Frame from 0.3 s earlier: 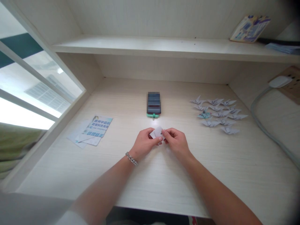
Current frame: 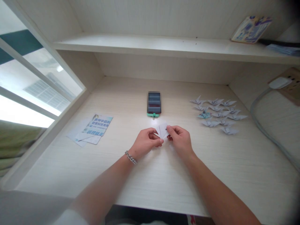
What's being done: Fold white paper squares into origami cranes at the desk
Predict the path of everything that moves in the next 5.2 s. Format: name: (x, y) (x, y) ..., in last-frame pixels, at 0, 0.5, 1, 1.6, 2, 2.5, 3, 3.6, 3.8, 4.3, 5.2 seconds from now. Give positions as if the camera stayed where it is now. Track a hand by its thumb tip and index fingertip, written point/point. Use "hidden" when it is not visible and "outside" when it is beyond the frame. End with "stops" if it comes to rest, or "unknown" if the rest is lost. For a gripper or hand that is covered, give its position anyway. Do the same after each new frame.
white folded origami paper: (162, 131) (162, 128) (163, 136) (160, 137) (161, 140) (163, 136) (162, 142) (159, 132) (157, 137) (161, 131) (160, 133)
left hand: (164, 141)/(163, 137) (162, 134)/(160, 137) (159, 133)/(160, 135) (159, 133)/(159, 134) (159, 136)/(160, 139) (154, 132)/(155, 133) (159, 138)/(159, 141) (158, 135)/(157, 138) (159, 140)/(158, 145) (157, 137)/(157, 139) (155, 137)/(154, 142)
right hand: (169, 127)/(167, 132) (167, 128)/(166, 131) (165, 132)/(163, 134) (163, 134)/(161, 137) (163, 136)/(161, 139) (166, 133)/(164, 135) (166, 140)/(164, 143) (162, 136)/(163, 141) (161, 137)/(163, 143) (166, 133)/(167, 140) (171, 137)/(168, 129)

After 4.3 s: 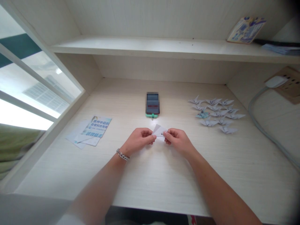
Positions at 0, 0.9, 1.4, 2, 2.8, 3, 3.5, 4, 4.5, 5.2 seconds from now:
left hand: (156, 137)/(155, 140) (154, 137)/(153, 143) (155, 140)/(155, 145) (151, 134)/(152, 135) (157, 132)/(155, 130) (157, 131)/(155, 130) (158, 133)/(156, 131) (159, 134)/(156, 131) (160, 136)/(158, 132) (159, 138)/(159, 133)
right hand: (164, 133)/(165, 141) (169, 137)/(166, 129) (164, 142)/(161, 132) (166, 139)/(164, 129) (161, 135)/(158, 134) (162, 135)/(158, 134) (162, 134)/(157, 135) (163, 133)/(157, 133) (161, 135)/(156, 134) (161, 135)/(157, 137)

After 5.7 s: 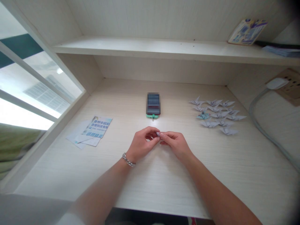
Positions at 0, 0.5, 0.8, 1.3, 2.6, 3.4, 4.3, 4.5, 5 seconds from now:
right hand: (162, 136)/(157, 135) (162, 137)/(159, 132) (163, 135)/(161, 131) (170, 129)/(167, 127) (164, 135)/(161, 134) (163, 135)/(160, 133) (165, 132)/(162, 132) (162, 137)/(160, 134) (166, 134)/(160, 133)

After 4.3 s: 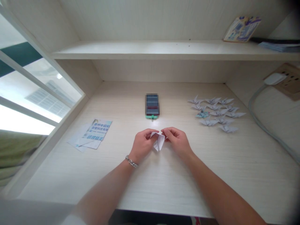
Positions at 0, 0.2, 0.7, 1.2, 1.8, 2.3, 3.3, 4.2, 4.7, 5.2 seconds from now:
white folded origami paper: (159, 140) (157, 140) (157, 140) (157, 141) (158, 140) (158, 141) (155, 134) (153, 131) stops
left hand: (158, 135)/(160, 133) (157, 136)/(158, 133) (158, 135)/(158, 133) (160, 138)/(160, 136) (161, 138)/(162, 133) (161, 137)/(162, 136) (157, 132)/(157, 128) (156, 132)/(150, 124) (154, 131)/(151, 124) (153, 133)/(153, 126)
right hand: (165, 132)/(161, 132) (161, 137)/(159, 134) (165, 134)/(159, 133) (160, 140)/(157, 136) (163, 135)/(160, 136) (162, 136)/(160, 138) (163, 133)/(162, 134) (160, 134)/(158, 135) (161, 133)/(157, 138) (158, 136)/(156, 143)

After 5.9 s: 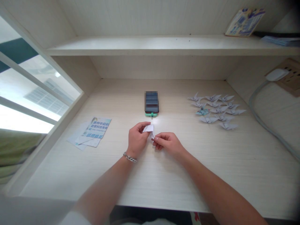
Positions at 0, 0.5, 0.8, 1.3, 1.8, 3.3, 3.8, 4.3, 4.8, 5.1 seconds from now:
white folded origami paper: (150, 131) (151, 131) (151, 132) (156, 135) stops
left hand: (150, 131)/(151, 124) (152, 132)/(151, 125) (152, 132)/(153, 125) (158, 135)/(158, 129) (157, 136)/(157, 129) (158, 135)/(158, 133) stops
right hand: (154, 139)/(154, 144) (154, 138)/(154, 143) (155, 138)/(155, 143) (160, 134)/(159, 133) (161, 135)/(158, 131) (161, 132)/(160, 134) (162, 132)/(156, 133) stops

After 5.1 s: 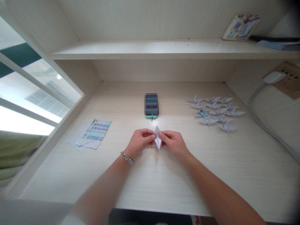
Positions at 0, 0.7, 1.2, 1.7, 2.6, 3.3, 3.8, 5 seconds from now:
white folded origami paper: (158, 137) (159, 142) (159, 144) (159, 145) (157, 138) (157, 138) (157, 138) (160, 146)
left hand: (157, 137)/(157, 136) (160, 139)/(160, 141) (161, 141)/(160, 143) (162, 139)/(160, 143) (158, 135)/(157, 137) (157, 136)/(156, 137) (158, 136)/(157, 138) (162, 142)/(160, 145)

